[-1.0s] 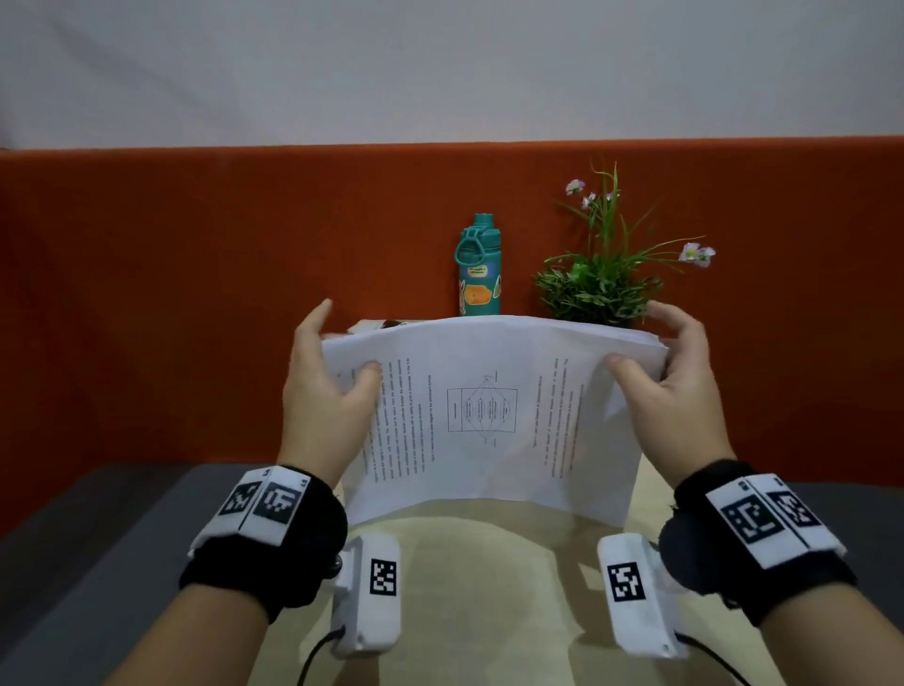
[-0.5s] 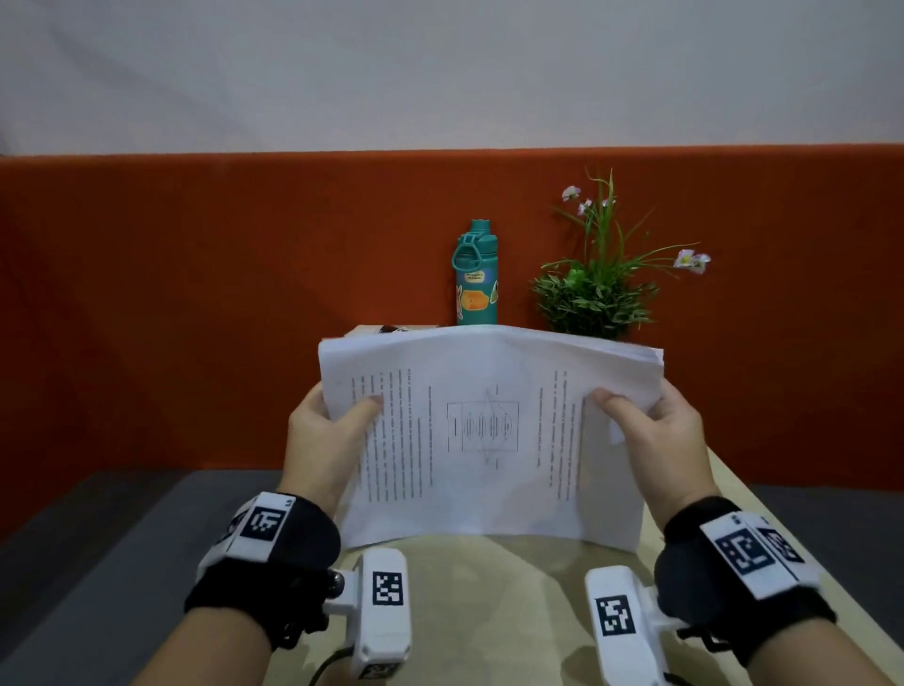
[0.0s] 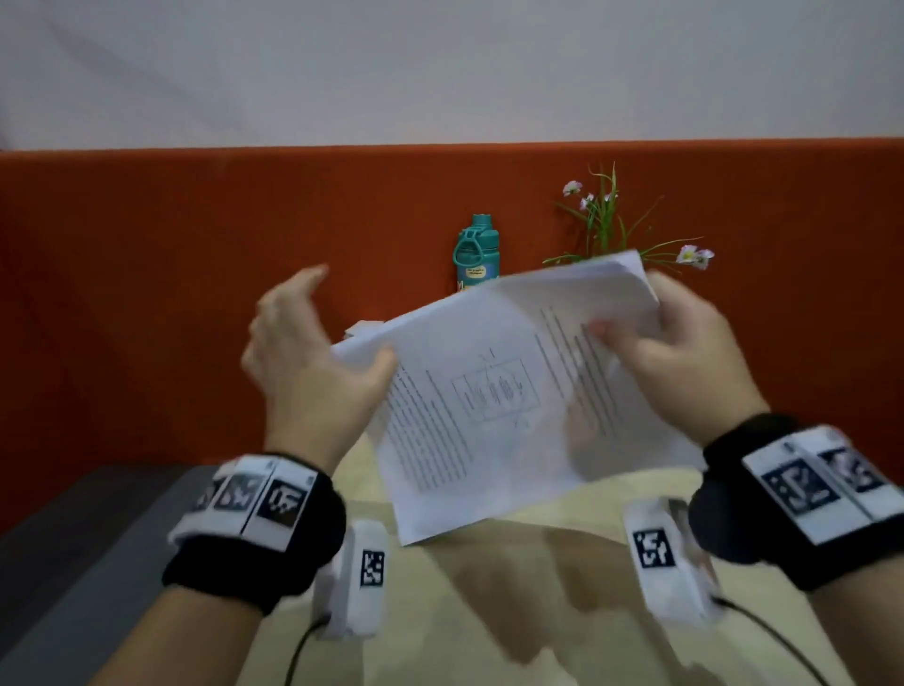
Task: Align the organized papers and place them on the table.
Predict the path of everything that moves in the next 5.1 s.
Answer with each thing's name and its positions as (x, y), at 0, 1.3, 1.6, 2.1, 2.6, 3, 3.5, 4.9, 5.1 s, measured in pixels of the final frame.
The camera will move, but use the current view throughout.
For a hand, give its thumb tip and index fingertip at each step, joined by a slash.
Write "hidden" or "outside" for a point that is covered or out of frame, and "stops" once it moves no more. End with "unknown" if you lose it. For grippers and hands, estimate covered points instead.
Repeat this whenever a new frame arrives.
stack of printed white papers: (508, 389) (496, 379) (494, 379) (493, 378) (489, 372) (492, 382) (494, 355) (492, 420) (497, 404)
left hand: (383, 345)/(319, 271) (435, 331)/(358, 259) (413, 273)/(399, 210) (407, 270)/(396, 209) (413, 316)/(411, 304) (396, 353)/(409, 338) (411, 324)/(418, 313) (382, 405)/(378, 392) (379, 401)/(377, 386)
right hand: (596, 321)/(591, 309) (573, 322)/(636, 269) (593, 270)/(610, 211) (606, 268)/(588, 207) (592, 282)/(590, 273) (601, 292)/(593, 295) (603, 251)/(693, 145) (593, 378)/(595, 372) (607, 377)/(607, 368)

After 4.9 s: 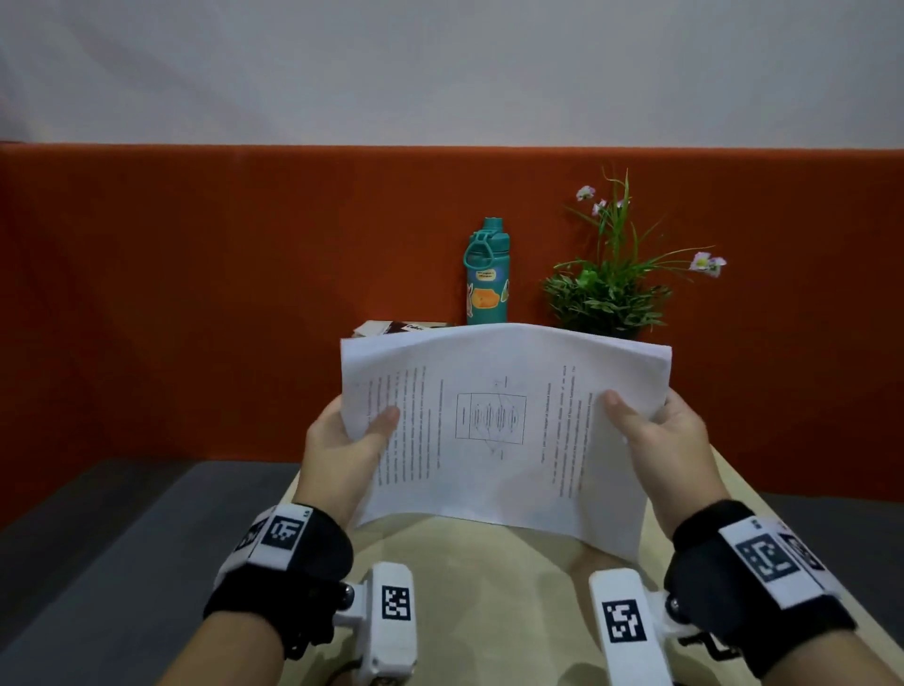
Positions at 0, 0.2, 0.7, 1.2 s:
stack of printed white papers: (503, 423) (508, 407) (513, 415) (524, 580)
left hand: (392, 405)/(389, 392) (390, 401)/(388, 385) (389, 429)/(372, 394) (382, 602)/(395, 555)
right hand: (605, 384)/(607, 378) (619, 383)/(620, 374) (623, 423)/(618, 404) (643, 570)/(655, 548)

